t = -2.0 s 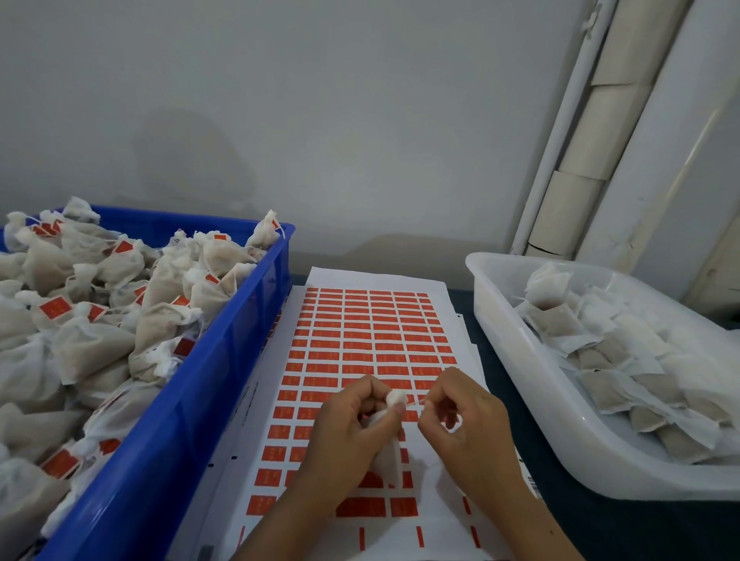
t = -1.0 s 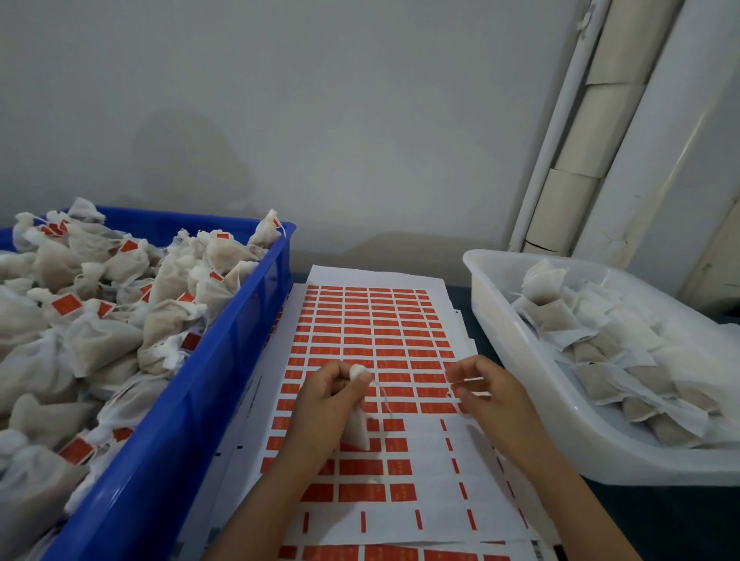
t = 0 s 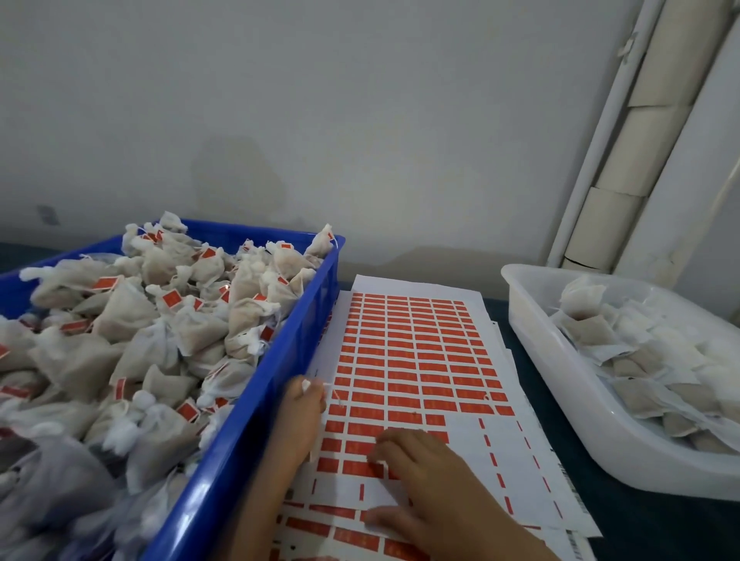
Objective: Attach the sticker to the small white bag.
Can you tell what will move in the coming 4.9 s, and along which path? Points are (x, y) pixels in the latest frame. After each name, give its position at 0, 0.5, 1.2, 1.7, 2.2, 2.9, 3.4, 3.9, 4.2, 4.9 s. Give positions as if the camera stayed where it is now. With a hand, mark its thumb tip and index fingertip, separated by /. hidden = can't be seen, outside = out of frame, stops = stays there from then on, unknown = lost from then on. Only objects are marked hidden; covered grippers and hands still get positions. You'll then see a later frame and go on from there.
small white drawstring bag: (347, 400) (317, 396) (323, 467) (327, 472) (331, 471) (320, 388) (379, 422) (386, 434) (389, 430) (403, 441)
red sticker label: hidden hidden hidden hidden hidden (384, 420) (403, 410) (448, 371) (463, 372) (466, 356)
sheet of red stickers: (416, 379) (418, 373) (422, 373) (420, 371) (420, 374) (420, 371) (422, 362) stops
right hand: (353, 509)/(354, 445) (362, 499)/(357, 449) (395, 531)/(398, 470) (344, 427)/(350, 398) (344, 401)/(347, 402) (389, 401)/(382, 413) (412, 404)/(402, 409) (453, 363)/(449, 370) (459, 372)/(455, 362) (443, 387)/(439, 389)

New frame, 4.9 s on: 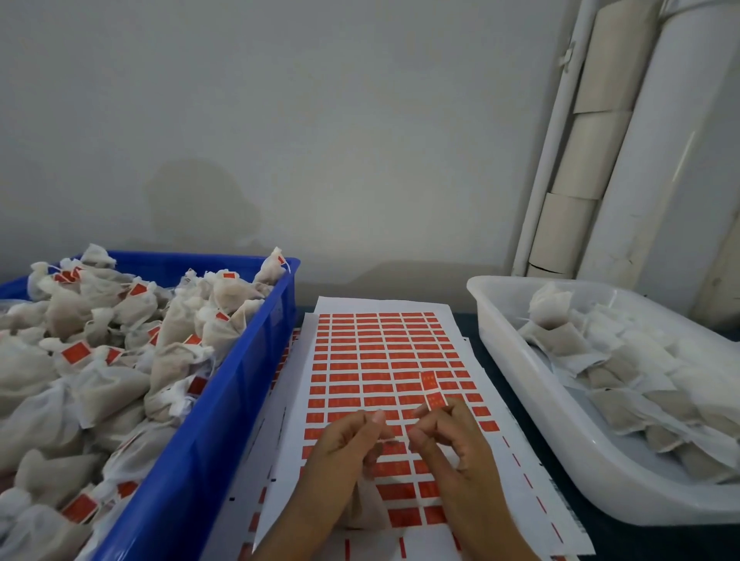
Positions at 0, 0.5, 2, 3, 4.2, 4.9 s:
small white drawstring bag: (365, 503) (380, 504) (385, 511) stops
red sticker label: (432, 391) (446, 389) (414, 426) (411, 429) stops
left hand: (379, 406)/(393, 422) (390, 423)/(402, 438) (403, 429)/(408, 432) (404, 428)/(407, 432) (400, 426)/(402, 437) (400, 428)/(400, 437)
right hand: (409, 432)/(405, 432) (422, 425)/(419, 419) (417, 426)/(424, 431) (420, 419)/(429, 412) (429, 412)/(422, 429) (425, 417)/(430, 435)

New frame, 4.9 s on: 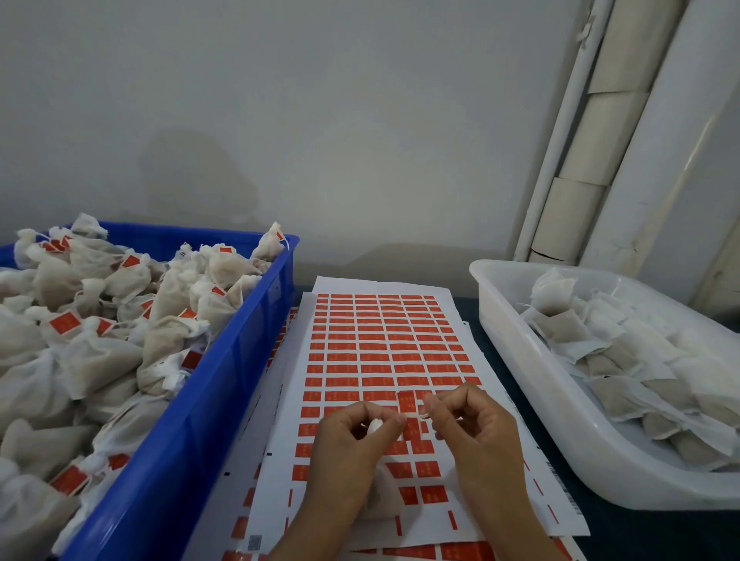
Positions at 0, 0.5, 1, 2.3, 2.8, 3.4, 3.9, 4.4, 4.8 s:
left hand: (399, 408)/(399, 417) (399, 406)/(398, 412) (378, 391)/(388, 402) (385, 397)/(389, 408) (391, 402)/(394, 418) (385, 400)/(391, 412) (396, 403)/(400, 411) (403, 409)/(413, 420) (405, 412)/(416, 424)
right hand: (425, 397)/(429, 415) (419, 405)/(417, 395) (429, 401)/(421, 412) (416, 420)/(416, 391) (432, 405)/(417, 412) (424, 410)/(421, 389) (421, 400)/(414, 402) (422, 409)/(418, 411) (420, 414)/(419, 417)

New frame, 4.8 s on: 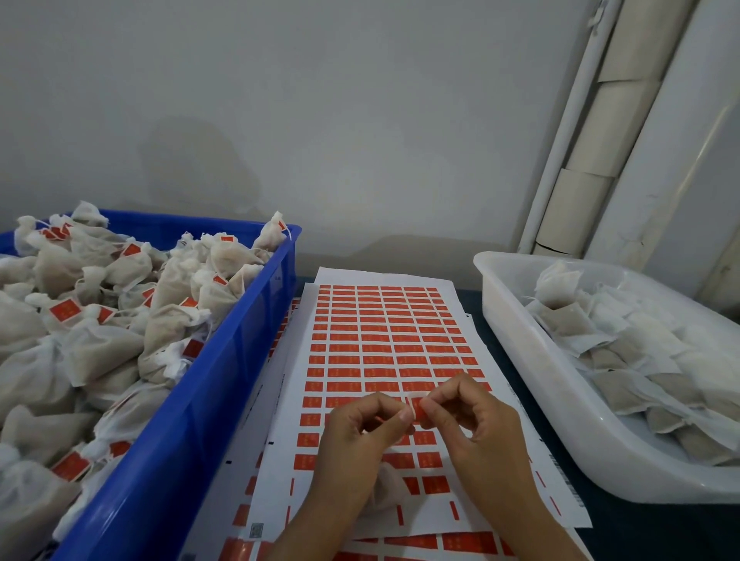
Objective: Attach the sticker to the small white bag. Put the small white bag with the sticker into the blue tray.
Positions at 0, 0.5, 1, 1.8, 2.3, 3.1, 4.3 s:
small white drawstring bag: (388, 486) (391, 488) (389, 490) (389, 492) (384, 485) (366, 465) (135, 266)
left hand: (408, 403)/(419, 415) (419, 406)/(417, 406) (413, 404)/(411, 408) (416, 407)/(413, 420) (401, 401)/(409, 417) (374, 489)/(380, 451) (152, 278)/(136, 296)
right hand: (423, 404)/(422, 408) (419, 408)/(420, 410) (418, 409)/(415, 407) (418, 400)/(413, 419) (420, 400)/(408, 416) (424, 400)/(416, 417) (409, 396)/(404, 398)

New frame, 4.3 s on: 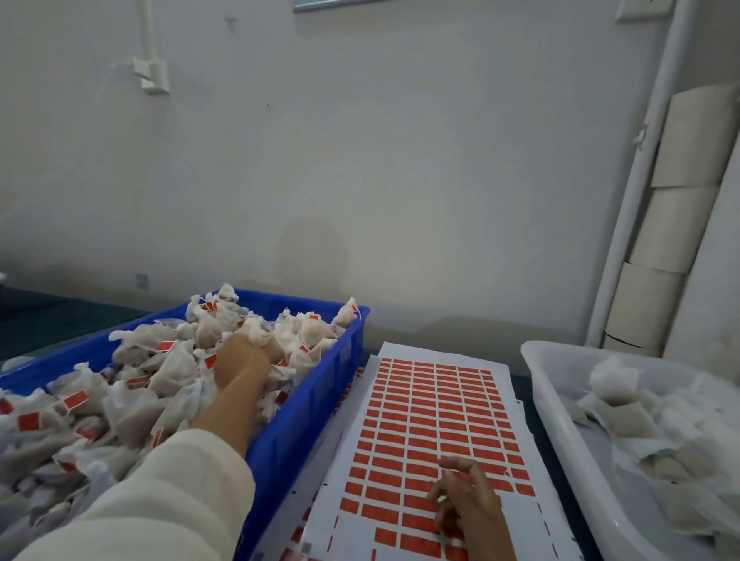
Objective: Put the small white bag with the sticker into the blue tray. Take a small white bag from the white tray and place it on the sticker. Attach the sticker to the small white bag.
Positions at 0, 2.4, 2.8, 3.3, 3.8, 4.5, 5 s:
small white drawstring bag: (254, 335) (251, 361) stops
small white drawstring bag: hidden hidden (582, 375) (505, 369) (437, 470) (433, 476) (427, 516)
left hand: (264, 345)/(253, 356) (417, 432)/(417, 437) (417, 428)/(418, 433) (417, 415)/(423, 415) (432, 452)/(430, 458) (440, 460)/(430, 437) (437, 457)/(434, 435)
right hand: (440, 466)/(437, 467) (555, 392)/(553, 401) (597, 363)/(590, 366) (516, 346)/(516, 351) (445, 446)/(442, 442) (456, 454)/(451, 439) (441, 455)/(423, 442)

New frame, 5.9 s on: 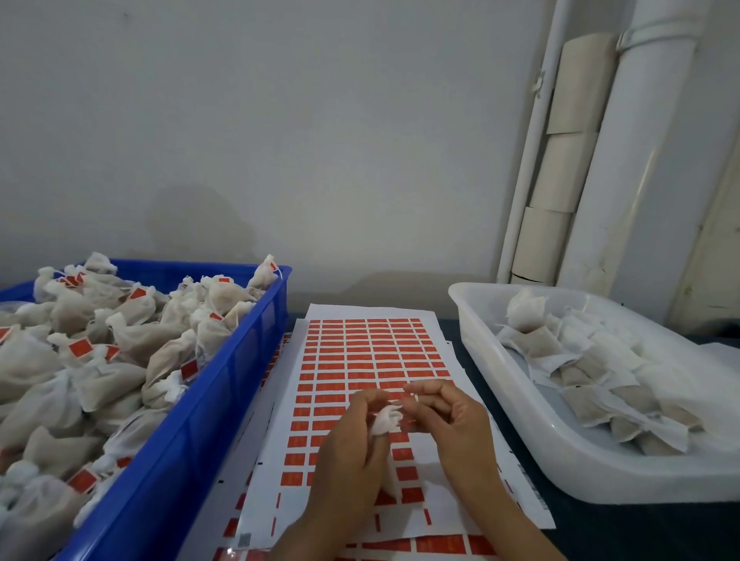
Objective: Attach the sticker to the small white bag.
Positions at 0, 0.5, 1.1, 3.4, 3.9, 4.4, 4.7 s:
small white drawstring bag: (386, 437) (376, 432) (364, 425) (273, 426) (268, 424) stops
left hand: (392, 409)/(389, 393) (399, 406)/(390, 403) (390, 401)/(386, 405) (253, 407)/(256, 415) (268, 417)/(245, 419) (305, 427)/(275, 412) (306, 424)/(284, 419)
right hand: (403, 399)/(403, 390) (398, 412)/(396, 405) (391, 421)/(396, 418) (291, 553)/(285, 480) (321, 552)/(323, 505) (308, 535)/(319, 495) (288, 457)/(306, 438)

